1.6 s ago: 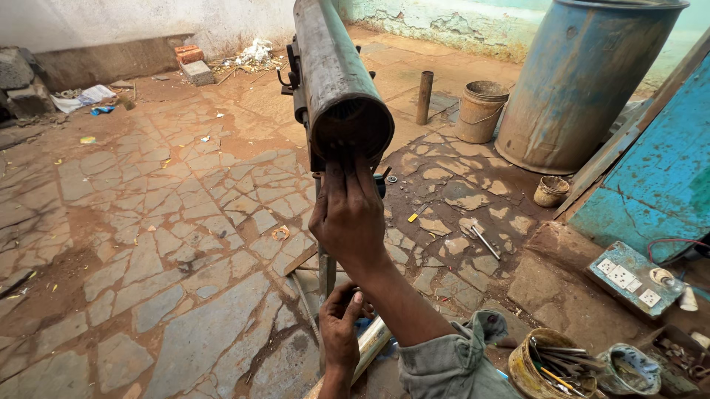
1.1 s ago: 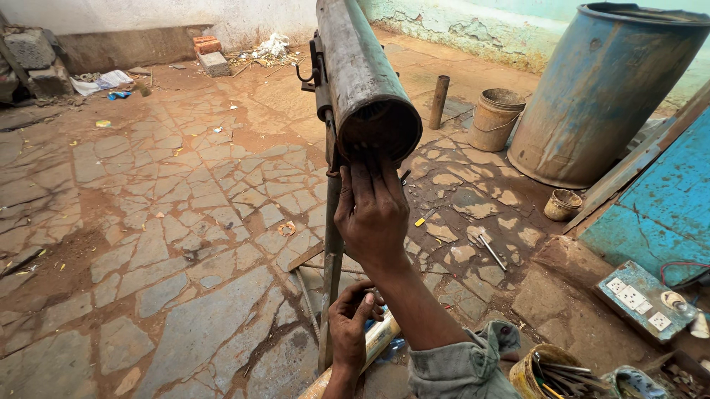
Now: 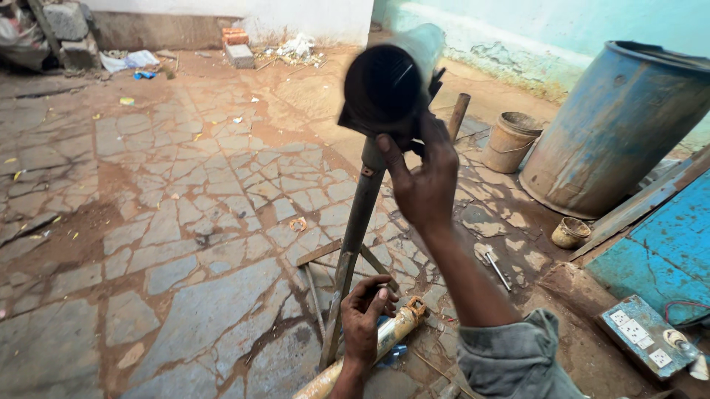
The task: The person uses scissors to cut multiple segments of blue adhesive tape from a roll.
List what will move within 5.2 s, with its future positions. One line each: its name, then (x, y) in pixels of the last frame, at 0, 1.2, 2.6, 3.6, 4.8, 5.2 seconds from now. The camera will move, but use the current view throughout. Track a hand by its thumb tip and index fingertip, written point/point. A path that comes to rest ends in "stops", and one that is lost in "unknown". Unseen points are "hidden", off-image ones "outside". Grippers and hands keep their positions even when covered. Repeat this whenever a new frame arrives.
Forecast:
dark metal tube on a swivel stand: (394, 80) (418, 80) (412, 80) stops
right hand: (388, 140)/(416, 104) (438, 114)/(433, 105) (425, 115)/(424, 107) (423, 117)/(424, 108) (422, 118)/(424, 114) (416, 120)/(420, 111)

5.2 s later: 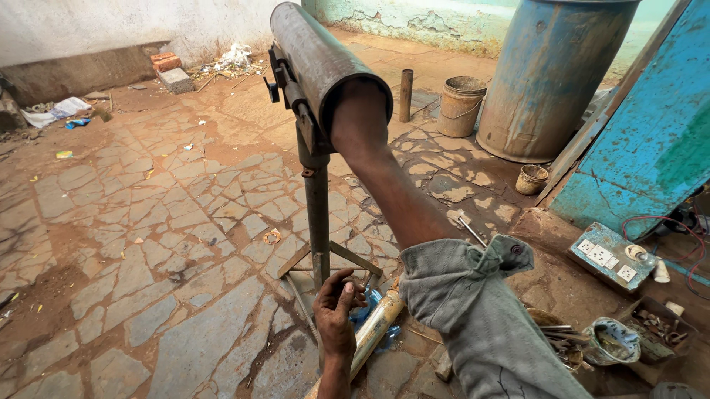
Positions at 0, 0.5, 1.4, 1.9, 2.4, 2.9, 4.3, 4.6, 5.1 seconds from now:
left hand: (350, 285)/(351, 271) (348, 286)/(350, 272) (344, 286)/(348, 280) (326, 288)/(330, 282) (342, 291)/(347, 286) outside outside outside outside
right hand: (342, 105)/(344, 96) (327, 104)/(326, 95) (285, 196)/(308, 150) (375, 316)/(388, 296) outside/(402, 390) outside outside outside outside

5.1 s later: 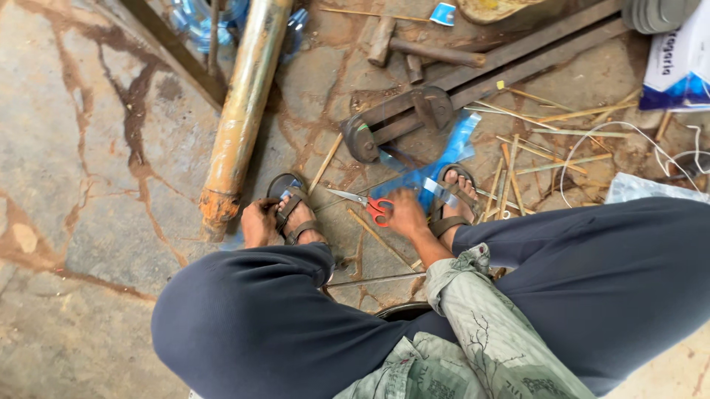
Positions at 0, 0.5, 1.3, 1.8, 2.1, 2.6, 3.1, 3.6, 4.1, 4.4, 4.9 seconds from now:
red-handled scissors: (369, 204) (369, 204) (369, 204) (369, 204) (381, 206) (372, 216) (467, 52) (424, 123) (433, 164) (434, 163) (438, 160)
long translucent blue strip: (402, 173) (406, 179) (389, 150) (385, 154) (379, 137) (314, 95) (293, 35) (318, 58) (331, 92) (334, 91) (342, 96)
second translucent blue strip: (242, 233) (237, 247) hidden hidden hidden hidden hidden hidden hidden hidden hidden
left hand: (277, 204)/(277, 197) (279, 210)/(281, 201) (371, 233)/(334, 228) (416, 189)/(399, 179) (408, 167)/(393, 156) (327, 80)/(328, 81) (292, 31)/(319, 14) (360, 92)/(335, 43) (381, 124)/(357, 59) (380, 126)/(365, 71) (389, 134)/(368, 80)
right hand: (386, 211)/(391, 194) (414, 192)/(427, 180) (378, 181)/(382, 195) (342, 253)/(332, 230) (380, 206)/(391, 197) (366, 228)/(372, 225) (451, 113)/(435, 96) (421, 169)/(415, 159) (419, 226)/(430, 207) (416, 222)/(433, 212) (419, 217)/(439, 210)

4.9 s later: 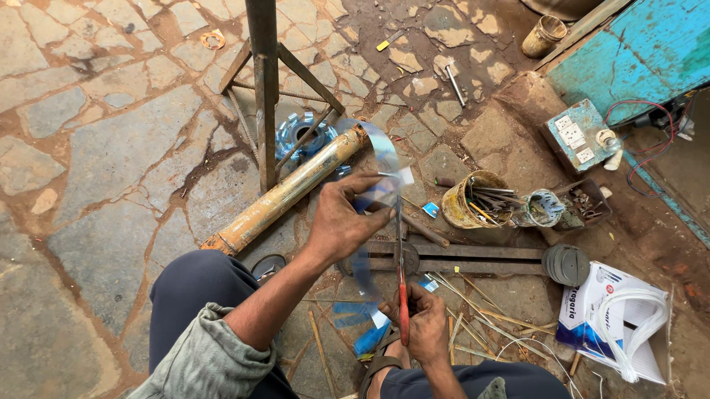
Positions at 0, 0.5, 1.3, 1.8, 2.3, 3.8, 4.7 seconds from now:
long translucent blue strip: (368, 196) (373, 199) (377, 207) (376, 191) (377, 194) (381, 175) (382, 175)
left hand: (391, 214)/(390, 188) (396, 217)/(397, 190) (401, 228)/(407, 188) (393, 207)/(397, 183) (396, 214)/(394, 184) (395, 209)/(394, 186) (394, 220)/(399, 191)

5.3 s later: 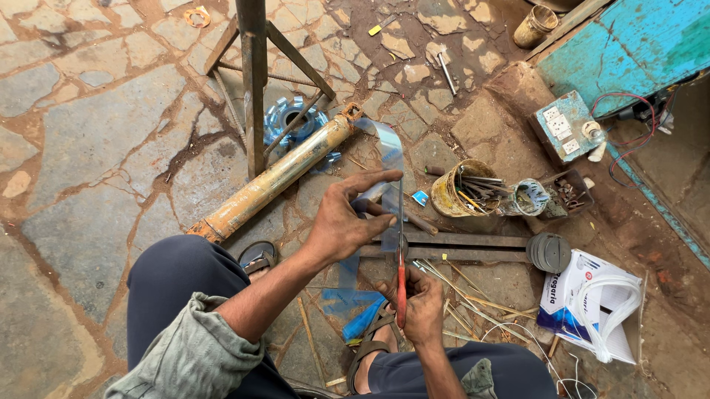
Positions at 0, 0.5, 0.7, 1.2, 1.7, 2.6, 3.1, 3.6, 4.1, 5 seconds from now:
long translucent blue strip: (389, 172) (389, 165) (390, 169) (402, 178) (398, 168) (396, 168) (399, 183) (390, 181) (381, 202) (360, 216)
left hand: (393, 220)/(399, 174) (394, 207)/(398, 179) (392, 211)/(396, 177) (399, 227)/(402, 187) (398, 209)/(401, 180) (395, 199)/(399, 175) (397, 214)/(401, 180) (402, 206)/(400, 175) (402, 221)/(405, 194) (386, 233)/(391, 206)

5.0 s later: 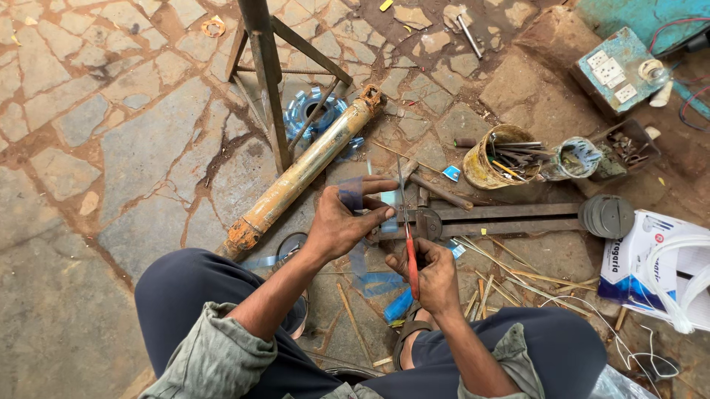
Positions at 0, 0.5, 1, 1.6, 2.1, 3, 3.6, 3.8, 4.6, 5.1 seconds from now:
red-handled scissors: (409, 238) (447, 227) (439, 216) (451, 217) (430, 229) (423, 236) (428, 234) (425, 238) (432, 232) (431, 238)
long translucent blue strip: (357, 194) (212, 264) (219, 256) (219, 256) hidden hidden hidden hidden hidden hidden
second translucent blue strip: (261, 263) (251, 258) (247, 256) (301, 215) (419, 127) (414, 109) (429, 133) (427, 144) (439, 165) (438, 170)
left hand: (395, 211)/(398, 183) (269, 220)/(269, 217) (272, 238)/(273, 238) (327, 179)/(321, 177) (405, 142)/(412, 138) (422, 166)/(426, 129) (429, 185)/(436, 149) (429, 167)/(435, 138) (434, 191)/(439, 163) (434, 173)/(441, 145)
right hand: (387, 259)/(404, 267) (428, 245)/(429, 244) (424, 234)/(426, 236) (437, 226)/(438, 227) (418, 242)/(413, 244) (398, 255)/(411, 263) (402, 250)/(413, 259) (399, 254)/(411, 265) (405, 251)/(414, 255) (404, 256)/(415, 264)

